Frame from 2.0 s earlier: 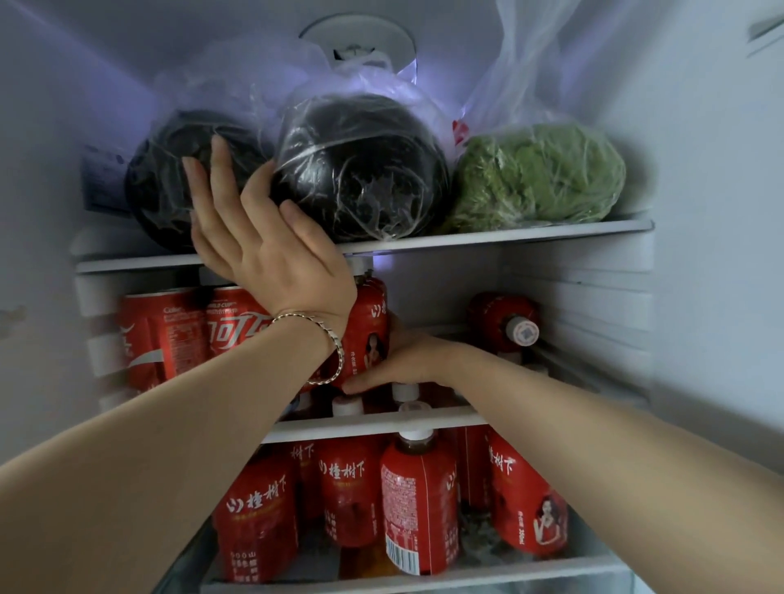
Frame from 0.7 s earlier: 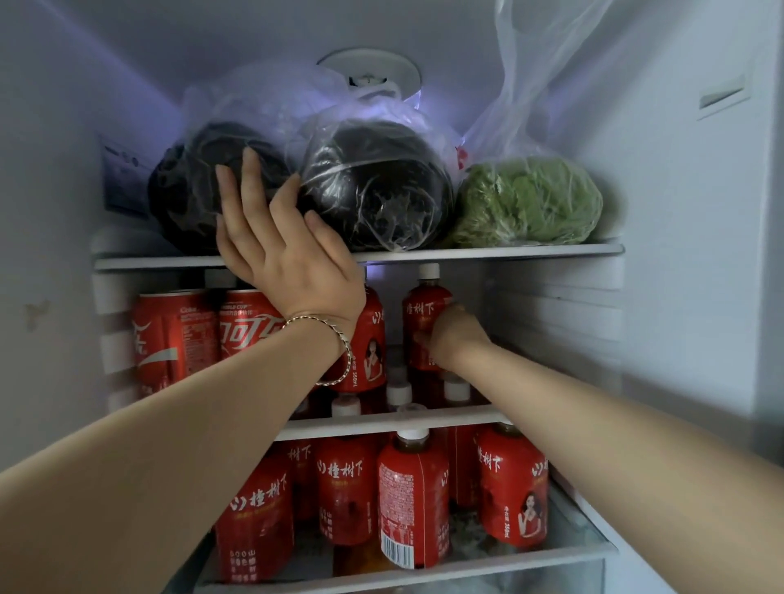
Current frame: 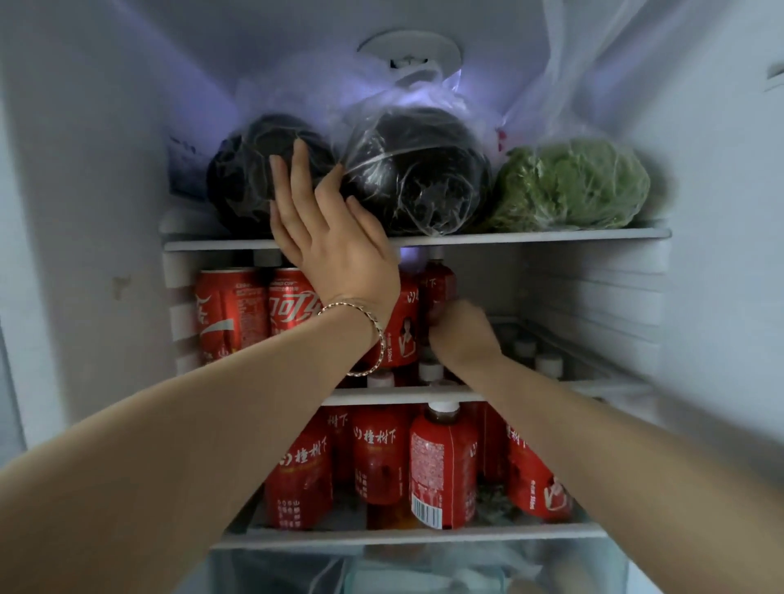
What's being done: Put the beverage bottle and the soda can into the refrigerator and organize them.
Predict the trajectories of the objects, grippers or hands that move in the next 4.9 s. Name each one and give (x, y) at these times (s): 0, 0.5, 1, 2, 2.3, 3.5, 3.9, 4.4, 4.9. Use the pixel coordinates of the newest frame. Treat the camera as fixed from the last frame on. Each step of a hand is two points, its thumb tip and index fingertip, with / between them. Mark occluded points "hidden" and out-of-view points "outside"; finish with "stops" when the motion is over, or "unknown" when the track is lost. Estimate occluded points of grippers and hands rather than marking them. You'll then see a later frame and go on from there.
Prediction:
red juice bottle with white cap: (442, 469) (445, 457) (435, 459) (480, 309) (456, 308) (433, 309) stops
red juice bottle with white cap: (299, 472) (301, 451) (308, 456) (340, 481) (341, 482) (496, 355) (472, 337) stops
left hand: (343, 198)/(341, 171) (334, 464)/(276, 419) (347, 482)/(287, 449) (381, 524)/(323, 457) (379, 526)/(321, 457) (424, 339)/(418, 317) (402, 330)/(365, 272) (422, 317)/(368, 250) (414, 321)/(390, 332)
right hand: (438, 320)/(427, 331) (424, 480)/(476, 427) (392, 515)/(448, 458) (444, 333)/(492, 320) (419, 333)/(481, 315) (472, 269)/(488, 268) (441, 266)/(453, 281) (443, 259)/(454, 269) (420, 319)/(478, 275)

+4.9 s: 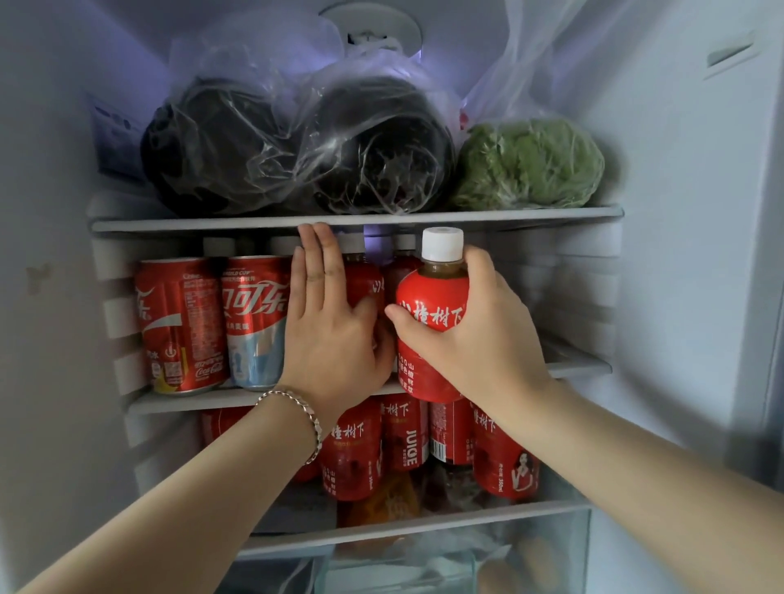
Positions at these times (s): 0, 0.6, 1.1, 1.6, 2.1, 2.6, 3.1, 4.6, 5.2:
red juice bottle with white cap: (435, 323) (408, 300) stops
red juice bottle with white cap: (505, 447) (505, 447) (506, 434) (504, 446) (514, 462) (494, 299) (445, 286) stops
red juice bottle with white cap: (451, 429) (451, 429) (451, 429) (451, 429) (451, 429) (451, 429) (451, 429) (455, 421) (473, 457)
right hand: (385, 307)/(443, 261) (387, 297)/(435, 239) (474, 439)/(534, 412) (455, 457)/(517, 405) (450, 456)/(464, 436) (454, 296)/(515, 267) (446, 322)/(444, 320) (418, 437)/(472, 390) (434, 482)/(486, 407)

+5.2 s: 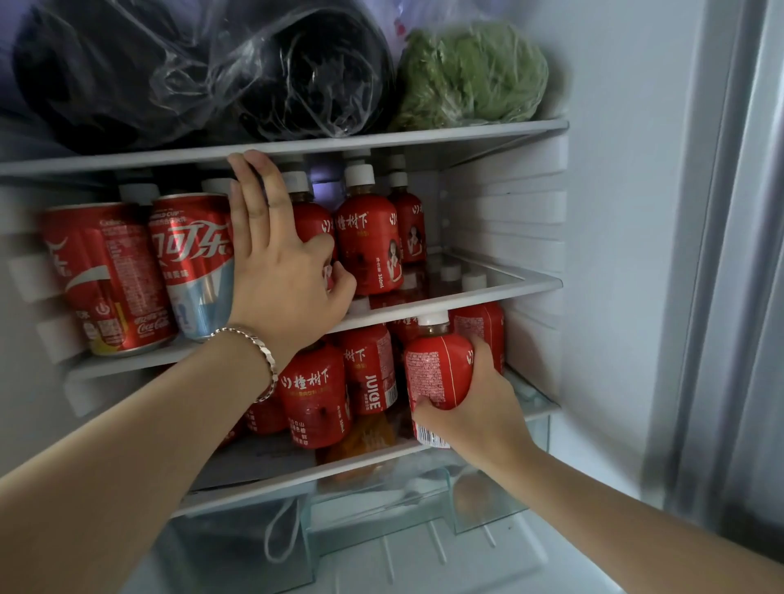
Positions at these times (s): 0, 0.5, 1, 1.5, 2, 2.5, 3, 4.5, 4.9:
red juice bottle with white cap: (439, 380) (451, 391) (476, 258) (429, 232) (418, 232) (412, 224) (412, 224) (412, 224) hidden
red juice bottle with white cap: (370, 366) (370, 366) (370, 366) (370, 366) (370, 366) (370, 366) (380, 372) (446, 226) (431, 236)
right hand: (404, 409)/(449, 335) (401, 368)/(425, 388) (434, 232)/(445, 258) (409, 248)/(447, 210) (404, 247)/(420, 246) (370, 396)/(365, 365) (351, 379)/(374, 338) (422, 210)/(457, 191) (405, 242)/(445, 179)

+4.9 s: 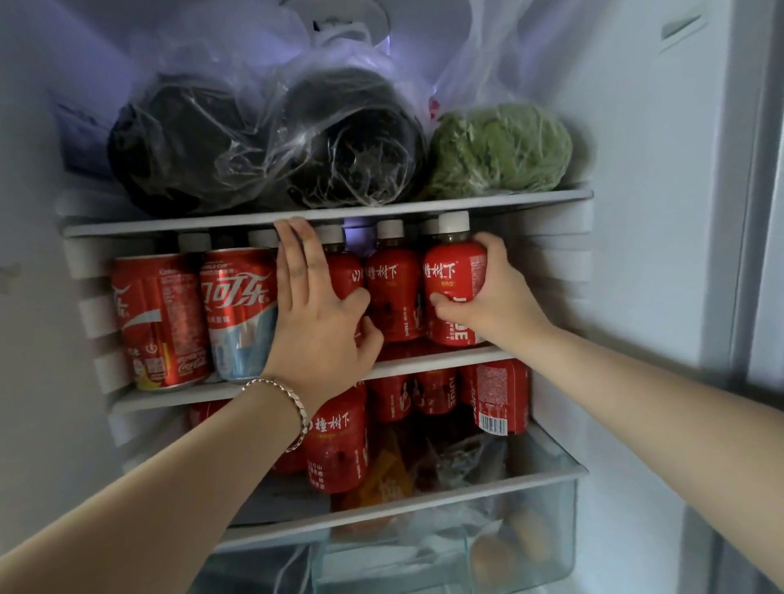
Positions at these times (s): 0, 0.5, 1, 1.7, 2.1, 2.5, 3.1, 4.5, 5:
red juice bottle with white cap: (336, 438) (336, 438) (336, 438) (334, 432) (463, 412) (483, 425) stops
red juice bottle with white cap: hidden hidden hidden (283, 429) (298, 421) (376, 434) (421, 403) (420, 419) (420, 419)
red juice bottle with white cap: hidden hidden hidden hidden (336, 416) (336, 416) (352, 414) (293, 399) (291, 439)
left hand: (363, 312)/(348, 320) (363, 312)/(346, 321) (352, 315)/(345, 275) (264, 499)/(250, 450) (332, 406)/(276, 363) (386, 389)/(371, 371) (359, 412)/(348, 397) (261, 435)/(242, 366) (232, 422)/(231, 377)
right hand: (431, 294)/(471, 234) (434, 291)/(467, 278) (458, 286)/(485, 265) (298, 452)/(360, 387) (435, 428)/(499, 380) (386, 474)/(402, 392) (424, 429)/(414, 419) (268, 400)/(323, 370) (247, 468)/(305, 409)

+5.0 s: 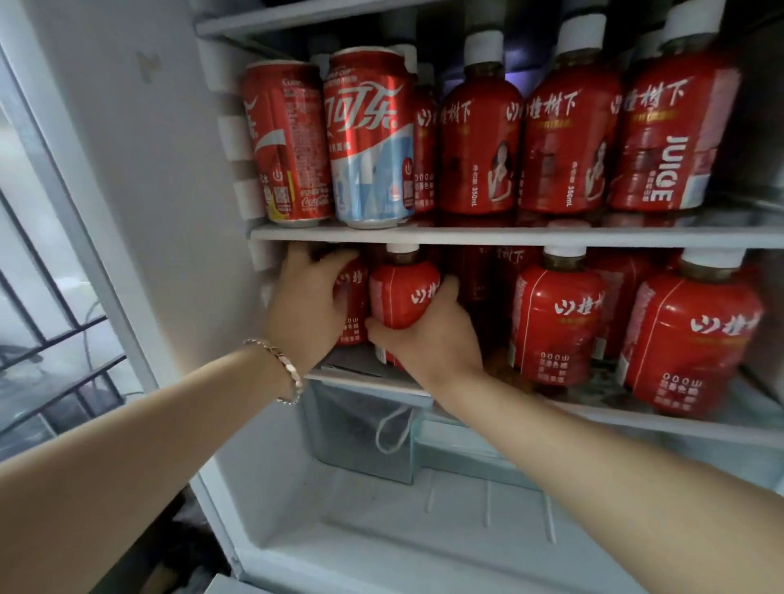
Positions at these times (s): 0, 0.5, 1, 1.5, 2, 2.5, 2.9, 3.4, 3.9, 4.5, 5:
red juice bottle with white cap: (343, 301) (332, 317) (333, 315) (355, 294) (353, 293) (347, 284) stops
red juice bottle with white cap: (404, 304) (374, 282) (374, 277) (384, 269) (384, 269) (384, 269) (384, 269) (384, 269) (384, 269) hidden hidden
red juice bottle with white cap: (472, 277) (472, 277) (472, 277) (472, 277) (472, 277) (466, 269) (468, 269) (465, 269) (461, 268) (443, 271) (419, 276)
left hand: (351, 275)/(354, 231) (362, 286)/(320, 246) (370, 288)/(316, 254) (374, 271)/(335, 255) (360, 303)/(350, 250) (351, 359)/(360, 307) (353, 346)/(360, 299) stops
right hand: (361, 321)/(424, 282) (368, 336)/(371, 286) (394, 300)/(394, 292) (364, 326)/(369, 304) (438, 323)/(444, 292) (414, 301)/(477, 271) (418, 282)/(486, 273) (428, 289)/(490, 272) (434, 285)/(489, 268) (422, 293)/(478, 273) (429, 291)/(434, 285)

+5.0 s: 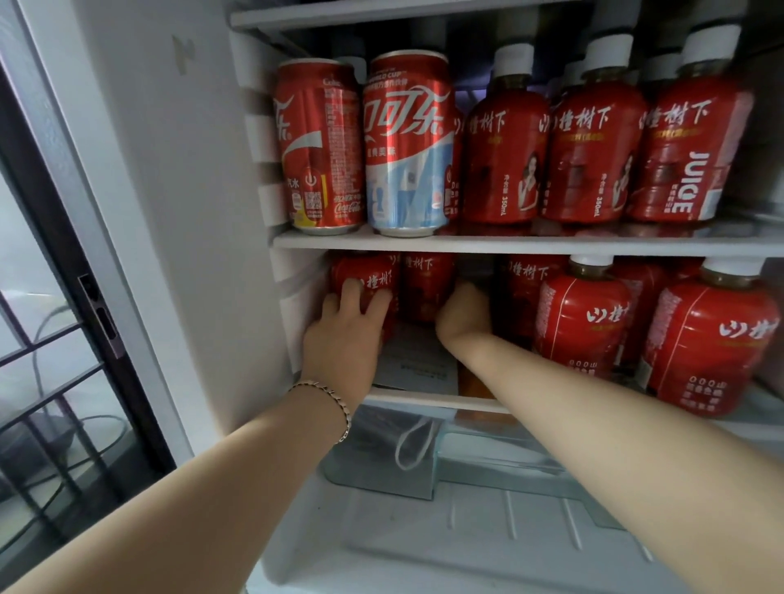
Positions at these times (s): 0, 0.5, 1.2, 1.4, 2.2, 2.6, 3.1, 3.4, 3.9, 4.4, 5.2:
red juice bottle with white cap: (583, 323) (587, 326) (429, 299) (434, 302) (452, 285) (452, 285) (452, 285) (452, 285) (452, 285) (463, 296) (439, 310)
red juice bottle with white cap: (527, 294) (527, 294) (527, 294) (527, 294) (486, 292) (498, 290) (489, 286) (481, 287) (479, 287) (475, 287) (463, 286)
left hand: (366, 359)/(373, 313) (365, 348)/(373, 304) (359, 358)/(369, 301) (382, 332)/(422, 293) (372, 354)/(424, 306) (477, 320)/(516, 276) (466, 294)/(469, 272) (447, 323)/(448, 298) (454, 314)/(445, 297) (447, 327)/(434, 259) (442, 321)/(383, 267)
right hand: (439, 300)/(441, 294) (561, 322)/(597, 268) (412, 327)/(434, 310) (423, 337)/(440, 307) (480, 312)/(511, 287) (506, 311)/(523, 286) (486, 305)/(509, 280) (494, 297)/(508, 278) (485, 302)/(494, 288) (440, 296)/(492, 269) (440, 315)/(481, 269)

